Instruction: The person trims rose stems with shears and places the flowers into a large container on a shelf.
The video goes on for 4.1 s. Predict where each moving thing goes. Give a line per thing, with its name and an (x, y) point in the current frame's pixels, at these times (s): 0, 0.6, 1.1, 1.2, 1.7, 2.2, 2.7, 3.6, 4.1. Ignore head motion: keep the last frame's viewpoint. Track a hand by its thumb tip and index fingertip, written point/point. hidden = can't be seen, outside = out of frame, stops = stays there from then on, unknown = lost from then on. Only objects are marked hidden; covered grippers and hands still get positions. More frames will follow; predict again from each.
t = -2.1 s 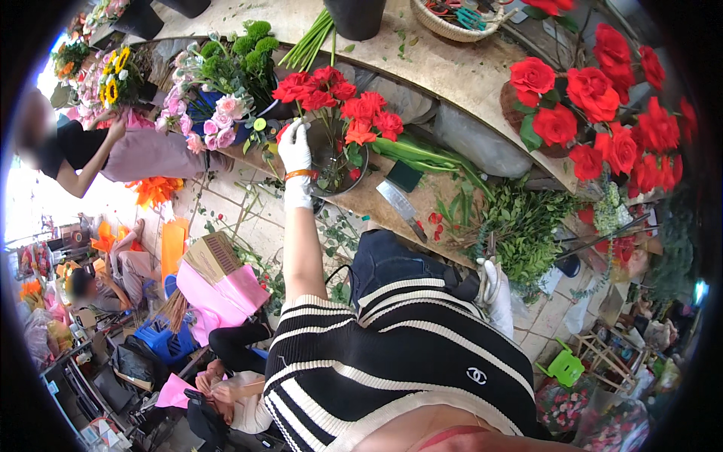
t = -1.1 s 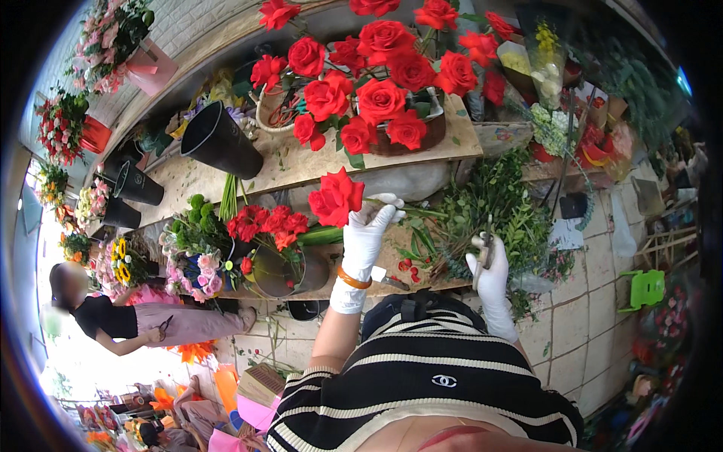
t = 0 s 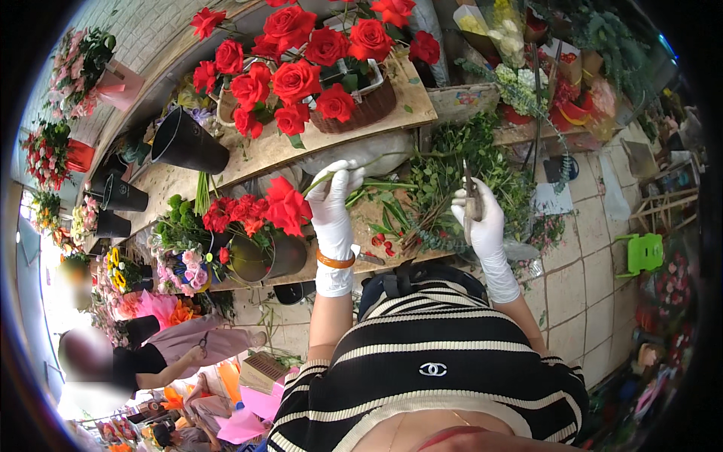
white-handled shears: (470, 201) (446, 207) (438, 189) (441, 185) (477, 188) (408, 199) hidden hidden hidden
red rose: (287, 206) (284, 196) (308, 192) (319, 191) (371, 195) (381, 156) (475, 64) (353, 28) (355, 37)
left hand: (342, 173)/(344, 164) (337, 168)/(338, 159) (351, 168)/(352, 158) (360, 168)/(361, 158) (408, 173)/(410, 165) (419, 166)/(419, 157) (381, 43)/(353, 17) (366, 58)/(350, 42) (376, 89)/(360, 51)
right hand: (454, 207)/(466, 181) (435, 220)/(434, 203) (446, 188)/(425, 188) (451, 183)/(428, 187) (472, 187)/(459, 189) (428, 179)/(430, 164) (426, 68)/(422, 63) (353, 31)/(344, 32) (347, 34)/(338, 35)

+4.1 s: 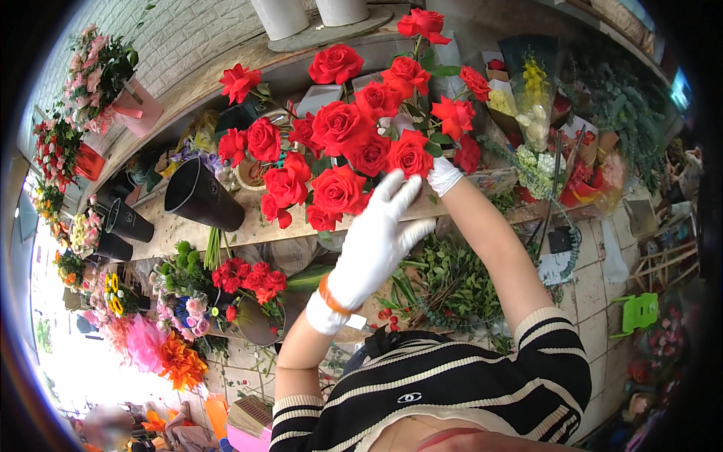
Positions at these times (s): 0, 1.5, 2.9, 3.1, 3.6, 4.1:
white-handled shears: hidden (345, 360) (366, 337) (359, 337) stops
left hand: (427, 226)/(416, 178) (362, 316)/(360, 297) (329, 311)/(332, 295) (320, 314)/(323, 298) stops
right hand: (388, 122)/(378, 121) (403, 115)/(393, 110) (374, 155)/(375, 146) (381, 168)/(378, 160) (374, 155)/(372, 148) (370, 153)/(369, 148)

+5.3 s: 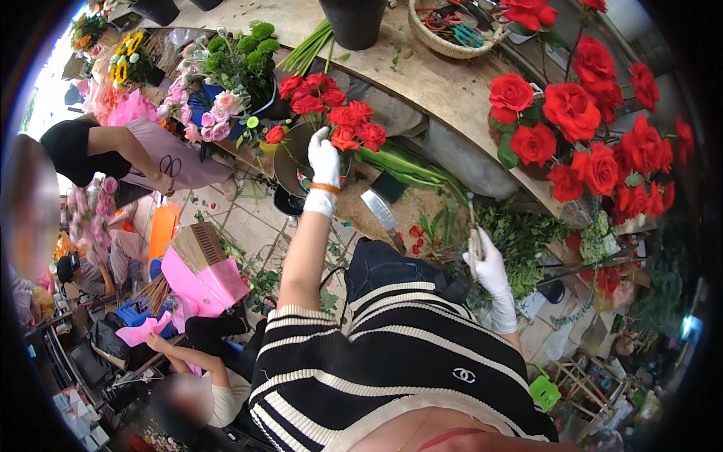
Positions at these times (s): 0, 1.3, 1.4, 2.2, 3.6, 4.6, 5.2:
white-handled shears: (474, 240) (465, 257) (465, 257) (531, 278) (544, 303) (521, 291) (470, 290)
red rose: (307, 99) (293, 124) (295, 122) (481, 228) (543, 211) (534, 210) (587, 225)
left hand: (325, 140)/(327, 129) (305, 133)/(300, 130) (305, 134)/(300, 130) (528, 246)/(533, 244) (558, 256)/(561, 251) (544, 260)/(545, 258) (494, 246)/(501, 234)
right hand: (465, 254)/(478, 227) (454, 267)/(466, 247) (453, 266)/(465, 247) (516, 280)/(540, 272) (549, 303)/(539, 293) (535, 286)/(551, 272) (591, 189)/(598, 182)

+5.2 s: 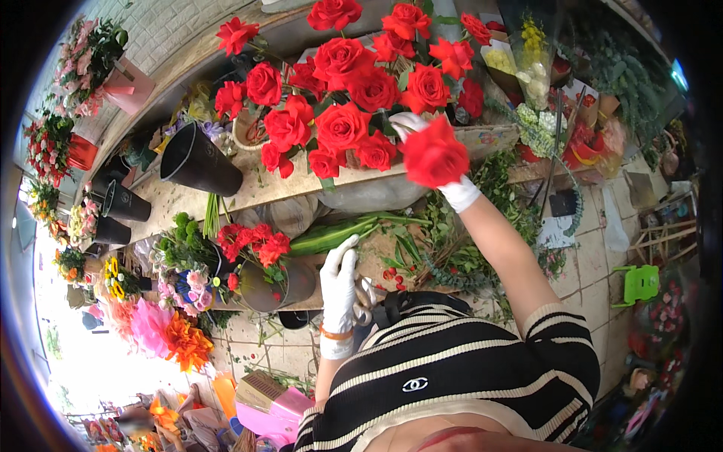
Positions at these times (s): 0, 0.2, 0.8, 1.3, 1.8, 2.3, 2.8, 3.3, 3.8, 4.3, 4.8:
white-handled shears: (366, 298) (356, 306) (377, 284) (406, 259) (477, 241) (443, 246) (414, 262) hidden hidden hidden hidden
red rose: (435, 153) (397, 131) (377, 196) (310, 251) (324, 242) (367, 232) (373, 231) (463, 169) (440, 142) (426, 136) (407, 139)
left hand: (353, 254)/(356, 241) (341, 261)/(343, 247) (379, 244)/(382, 242) (386, 213)/(398, 209) (399, 206)/(410, 204) (419, 213)/(431, 209) (419, 237)/(421, 232) (325, 282)/(326, 280) (344, 337)/(344, 342) (348, 338)/(352, 341) (351, 338)/(354, 341)
right hand: (399, 129)/(395, 119) (385, 120)/(381, 113) (414, 205)/(411, 197) (414, 273)/(415, 231) (471, 249)/(464, 235) (440, 264)/(452, 245) (430, 242)/(433, 231) (410, 133)/(407, 125) (393, 123)/(389, 119) (395, 125)/(391, 120) (389, 122)/(385, 117)

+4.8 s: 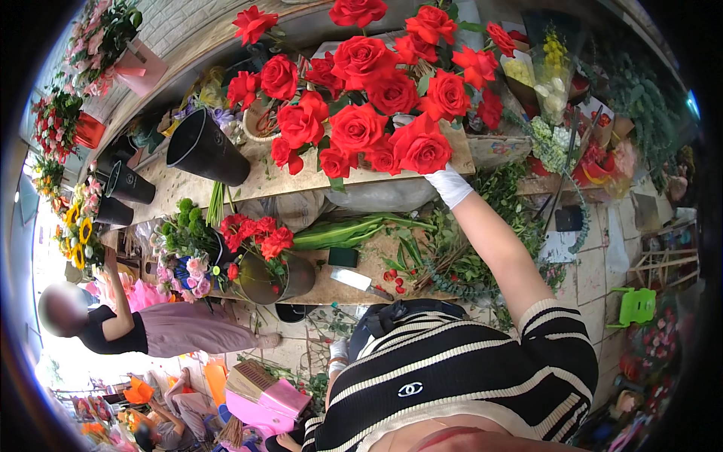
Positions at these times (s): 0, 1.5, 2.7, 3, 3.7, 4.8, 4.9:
white-handled shears: hidden hidden hidden hidden (369, 262) (386, 260) (393, 264)
red rose: (421, 145) (414, 129) (425, 114) stops
red rose: hidden (264, 230) (264, 230) (264, 230) (264, 230) (200, 269) (193, 273)
left hand: (347, 336)/(349, 339) (351, 339)/(352, 338) (349, 329)/(349, 334) (323, 291)/(323, 287) (293, 248)/(291, 240) (208, 280)/(202, 275) (203, 283)/(199, 278)
right hand: (404, 126)/(400, 121) (390, 117)/(386, 111) (410, 110)/(406, 105) (414, 111)/(409, 105) (373, 272)/(369, 249) (388, 264)/(381, 251) (392, 270)/(387, 253)

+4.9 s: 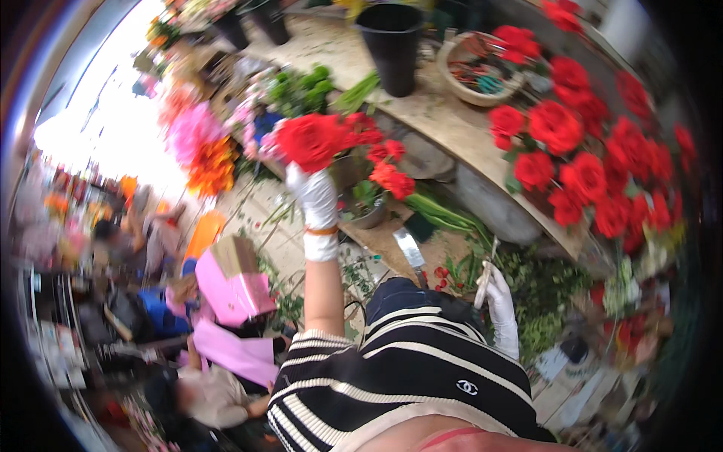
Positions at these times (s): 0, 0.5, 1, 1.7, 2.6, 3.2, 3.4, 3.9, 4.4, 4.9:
white-handled shears: (486, 277) (540, 294) (561, 299) (541, 322) (542, 333) (541, 337) (544, 337) (546, 333) (542, 330) (528, 323)
red rose: (311, 141) (488, 207) (511, 210) (502, 218) (524, 192) (542, 174) (544, 172) (547, 166) (547, 161) (553, 162)
left hand: (316, 159)/(315, 152) (512, 245)/(519, 241) (523, 256)/(526, 248) (527, 252)/(527, 245) (527, 195)/(519, 178) (552, 180)/(550, 165) (552, 175)/(549, 161) (560, 172)/(551, 154) (552, 166)/(546, 153) (544, 198)/(543, 180)
right hand: (484, 282)/(486, 264) (529, 298)/(548, 284) (554, 303)/(569, 291) (536, 324)/(537, 306) (540, 331)/(537, 322) (540, 335)/(537, 326) (544, 334)/(541, 325) (545, 330)/(542, 322) (544, 327)/(536, 322) (530, 320)/(525, 313)

